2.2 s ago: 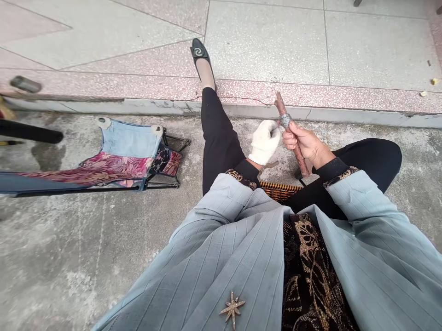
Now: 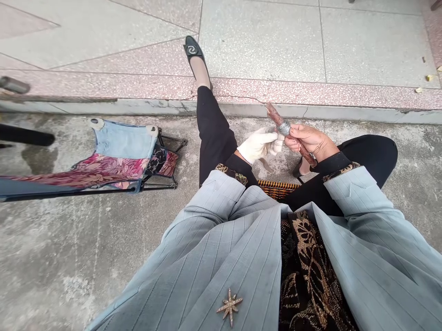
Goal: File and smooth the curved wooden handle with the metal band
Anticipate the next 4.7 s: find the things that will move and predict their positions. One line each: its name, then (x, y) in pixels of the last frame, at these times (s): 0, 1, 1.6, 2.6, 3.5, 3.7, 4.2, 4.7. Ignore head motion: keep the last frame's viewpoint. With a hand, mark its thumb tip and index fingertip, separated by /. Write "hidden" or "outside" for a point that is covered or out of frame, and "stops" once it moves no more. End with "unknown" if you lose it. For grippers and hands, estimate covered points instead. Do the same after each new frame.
wooden handle with metal band: (291, 136) (297, 123) (301, 138) (303, 123) (307, 125) (305, 118) (309, 147) (304, 121)
thin curved brown strip: (265, 163) (266, 165) (267, 163) (270, 158) (273, 162) (270, 159) (270, 155) (272, 162)
left hand: (282, 133)/(281, 137) (275, 139)/(275, 137) (281, 140)/(281, 144) (283, 135)/(278, 144) (283, 141)/(280, 148) (281, 146)/(278, 151) (279, 142)/(277, 146) (285, 147)/(281, 152)
right hand: (290, 132)/(288, 134) (287, 122)/(288, 123) (289, 142)/(295, 146) (293, 111)/(295, 123) (295, 123)/(299, 132) (295, 112)/(298, 122) (296, 154)/(304, 156) (292, 114)/(295, 124)

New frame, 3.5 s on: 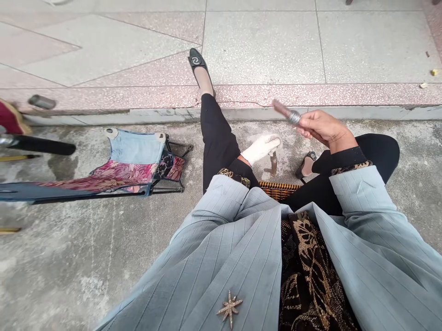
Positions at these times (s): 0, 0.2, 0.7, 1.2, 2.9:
wooden handle with metal band: (304, 125) (303, 119) (308, 147) (302, 121) (299, 145)
right hand: (292, 124)/(297, 132) (292, 113)/(296, 123) (296, 155)/(304, 156) (290, 115)/(294, 124) (288, 142)/(287, 144)

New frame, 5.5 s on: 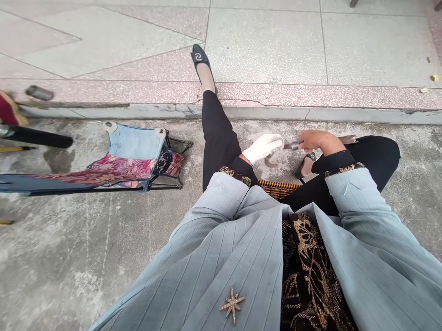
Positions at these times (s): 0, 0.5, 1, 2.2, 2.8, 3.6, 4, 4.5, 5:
wooden handle with metal band: (311, 143) (300, 130) (309, 145) (308, 149) (303, 124) (303, 122) (312, 131) (303, 131) (310, 147)
left hand: (284, 143)/(282, 148) (287, 144)/(281, 150) (286, 152)/(282, 157) (287, 151)/(280, 157) (285, 142)/(280, 151) (280, 134)/(278, 143) (284, 144)/(280, 150) (288, 145)/(281, 152) (282, 147)/(277, 152)
right hand: (298, 144)/(303, 145) (291, 133)/(296, 134) (299, 151)/(302, 152) (298, 160)/(300, 159) (292, 128)/(295, 130) (296, 123)/(295, 125) (299, 136)/(302, 138) (292, 137)/(295, 140) (299, 155)/(303, 156)

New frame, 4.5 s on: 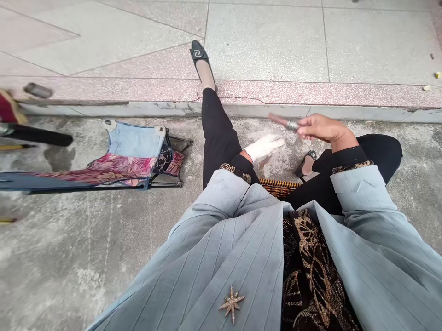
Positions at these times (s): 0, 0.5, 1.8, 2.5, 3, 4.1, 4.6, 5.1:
wooden handle with metal band: (303, 129) (310, 146) (309, 148) (309, 128) (299, 142) (304, 122) (309, 148) (297, 140)
thin curved brown strip: (264, 163) (266, 160) (269, 165) (266, 164) (267, 159) (274, 159) (261, 167) (266, 163)
left hand: (287, 144)/(281, 150) (282, 145)/(277, 150) (282, 147)/(278, 152) (287, 145)/(279, 151) (284, 135)/(278, 142) (283, 137)/(280, 146) (282, 145)/(278, 151) (287, 147)/(278, 153)
right hand: (292, 135)/(295, 138) (299, 154)/(303, 154) (299, 156)/(302, 157) (297, 128)/(299, 129) (294, 150)/(294, 149) (294, 123)/(296, 126) (295, 156)/(298, 156) (289, 143)/(293, 142)

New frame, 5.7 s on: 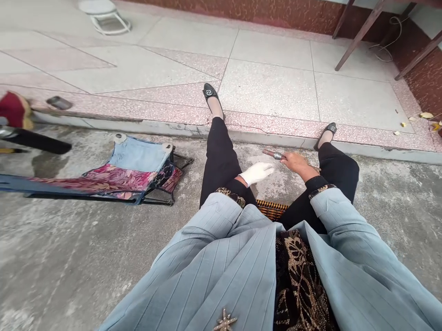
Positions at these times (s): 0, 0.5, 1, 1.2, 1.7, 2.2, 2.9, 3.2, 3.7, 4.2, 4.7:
wooden handle with metal band: (287, 159) (280, 167) (291, 167) (291, 177) (289, 154) (293, 156) (288, 159) (293, 168) (290, 155) (295, 174) (298, 152)
thin curved brown strip: (264, 181) (261, 178) (264, 185) (263, 180) (268, 180) (267, 176) (270, 179) (269, 182) (271, 176) (257, 185) (273, 171)
left hand: (274, 170)/(269, 175) (273, 167)/(268, 171) (274, 175)/(269, 178) (273, 173)/(269, 175) (269, 158)/(268, 164) (279, 166)/(275, 173) (280, 168)/(272, 171) (278, 173)/(274, 174) (279, 165)/(274, 172) (275, 172)/(270, 173) (279, 165)/(273, 172)
right hand: (281, 162)/(283, 161) (276, 173)/(276, 174) (282, 170)/(284, 169) (286, 184)/(284, 184) (283, 155)/(286, 157) (286, 156)/(286, 157) (282, 161)/(284, 164) (284, 171)/(285, 172) (283, 156)/(286, 158) (287, 182)/(289, 182) (290, 146)/(294, 151)

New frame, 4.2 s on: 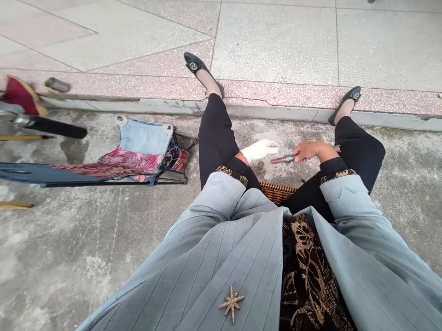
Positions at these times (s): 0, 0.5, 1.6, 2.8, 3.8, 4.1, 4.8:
wooden handle with metal band: (303, 154) (308, 130) (303, 133) (307, 147) (302, 157) (302, 130) (300, 156)
thin curved brown strip: (260, 167) (278, 152) (281, 161) (264, 163) (264, 170) (263, 167) (269, 164)
left hand: (280, 152)/(274, 154) (284, 145)/(277, 153) (285, 148)/(279, 154) (281, 145)/(276, 151) (279, 142)/(276, 148) (283, 144)/(277, 151) (281, 141)/(275, 146)
right hand: (294, 163)/(296, 163) (298, 122)/(303, 127) (294, 130)/(298, 134) (296, 150)/(298, 150) (295, 167)/(299, 166) (292, 130)/(296, 133) (292, 163)/(294, 162)

